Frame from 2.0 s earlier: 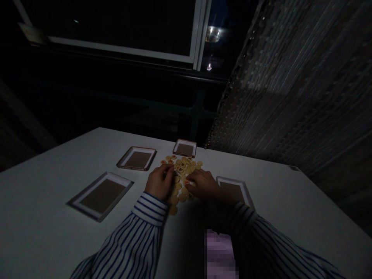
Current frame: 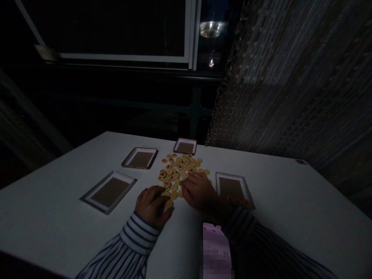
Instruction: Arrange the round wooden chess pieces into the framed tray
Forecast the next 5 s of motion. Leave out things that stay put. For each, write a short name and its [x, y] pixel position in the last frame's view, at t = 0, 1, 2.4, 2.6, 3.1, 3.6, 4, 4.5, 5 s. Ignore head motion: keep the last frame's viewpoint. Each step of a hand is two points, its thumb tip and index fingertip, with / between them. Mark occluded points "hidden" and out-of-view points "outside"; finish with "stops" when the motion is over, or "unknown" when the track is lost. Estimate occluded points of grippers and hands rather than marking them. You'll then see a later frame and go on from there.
round wooden chess piece with red character: [169, 204] [167, 195] [169, 200] [170, 198] [168, 198] [181, 191] [206, 188] [215, 178] [217, 180]
left hand: [170, 208]/[169, 199] [167, 201]/[167, 190] [167, 196]/[171, 195] [170, 198]/[170, 193] [171, 199]/[170, 195] [185, 191]/[182, 188] [208, 187]/[205, 184] [218, 177]/[215, 173] [220, 181]/[217, 175]
right hand: [183, 189]/[181, 187] [181, 191]/[178, 189] [172, 204]/[172, 197] [173, 204]/[172, 197] [182, 193]/[180, 186] [212, 178]/[206, 174] [225, 176]/[218, 171] [229, 175]/[222, 172] [226, 178]/[219, 175]

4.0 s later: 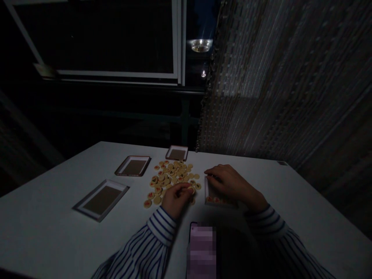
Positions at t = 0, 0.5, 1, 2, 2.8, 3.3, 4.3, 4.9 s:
round wooden chess piece with red character: [192, 190] [202, 181] [204, 182] [209, 182] [210, 190] [209, 190] stops
left hand: [194, 189]/[192, 187] [204, 180]/[202, 176] [206, 183]/[204, 179] [204, 188]/[204, 182] [209, 200]/[208, 190] [208, 200]/[208, 191] stops
right hand: [209, 178]/[204, 174] [213, 177]/[208, 175] [212, 181]/[206, 178] [210, 185]/[208, 184] [213, 193]/[212, 192] [213, 193]/[212, 193] stops

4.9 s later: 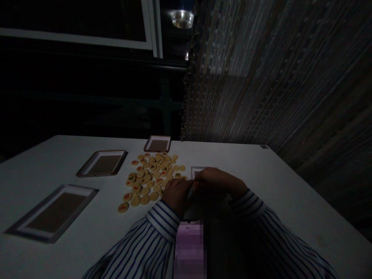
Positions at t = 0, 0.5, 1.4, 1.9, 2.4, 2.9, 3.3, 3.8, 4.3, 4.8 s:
round wooden chess piece with red character: hidden hidden hidden hidden hidden [138, 188] [139, 188] [132, 181] [132, 180] [141, 182]
left hand: [193, 195]/[195, 183] [194, 191]/[192, 181] [185, 183]/[188, 180] [140, 178]/[143, 176] [134, 184]/[137, 178] [137, 191]/[141, 183] [138, 191]/[140, 183] [132, 182]/[133, 176] [133, 182]/[132, 174] [143, 185]/[140, 177]
right hand: [199, 186]/[199, 187] [201, 182]/[201, 184] [200, 176]/[198, 178] [185, 179]/[186, 182] [152, 183]/[155, 185] [149, 187]/[146, 184] [150, 188]/[146, 185] [151, 187]/[147, 185] [152, 182]/[149, 179] [169, 175]/[165, 173]

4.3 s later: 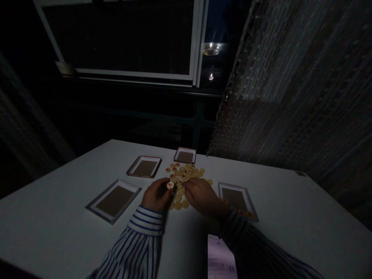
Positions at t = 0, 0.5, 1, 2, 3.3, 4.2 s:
round wooden chess piece with red character: [170, 185] [177, 189] [188, 190] [215, 182] [219, 192] [219, 190]
left hand: [171, 187]/[170, 180] [179, 191]/[176, 184] [189, 194]/[187, 185] [215, 185]/[214, 175] [224, 194]/[219, 191] [218, 188]/[215, 186]
right hand: [186, 190]/[182, 187] [204, 186]/[199, 184] [212, 187]/[206, 185] [225, 181]/[220, 181] [224, 191]/[220, 192] [221, 193]/[217, 188]

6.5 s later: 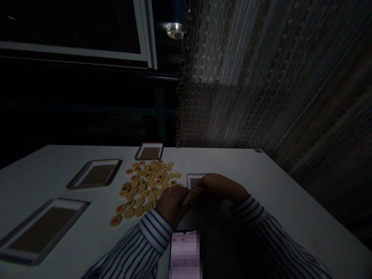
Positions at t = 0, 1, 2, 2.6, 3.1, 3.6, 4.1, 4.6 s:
left hand: [189, 203]/[191, 193] [189, 203]/[191, 193] [188, 203]/[190, 193] [189, 202]/[190, 193] [188, 203]/[190, 193] [188, 203]/[190, 193] [189, 204]/[190, 190] [170, 184]/[172, 181]
right hand: [202, 191]/[203, 193] [203, 194]/[203, 196] [194, 195]/[196, 193] [194, 195]/[194, 194] [200, 193]/[199, 191] [200, 195]/[202, 195] [202, 189]/[202, 189] [198, 173]/[196, 173]

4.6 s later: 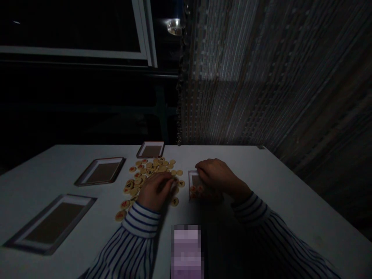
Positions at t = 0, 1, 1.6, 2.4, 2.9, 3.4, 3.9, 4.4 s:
round wooden chess piece with red character: hidden [160, 178] [160, 178] [157, 187] [158, 186] [156, 182] [156, 179] [160, 178]
left hand: [172, 181]/[174, 178] [152, 185]/[154, 181] [152, 187]/[155, 184] [151, 190]/[155, 187] [151, 190]/[155, 187] [150, 186]/[156, 181] [153, 177]/[157, 174] [158, 177]/[161, 175]
right hand: [199, 170]/[198, 170] [176, 174]/[175, 173] [167, 185]/[167, 184] [158, 187]/[160, 183] [157, 188]/[161, 183] [156, 183]/[161, 180] [157, 182]/[160, 178] [164, 184]/[165, 175]

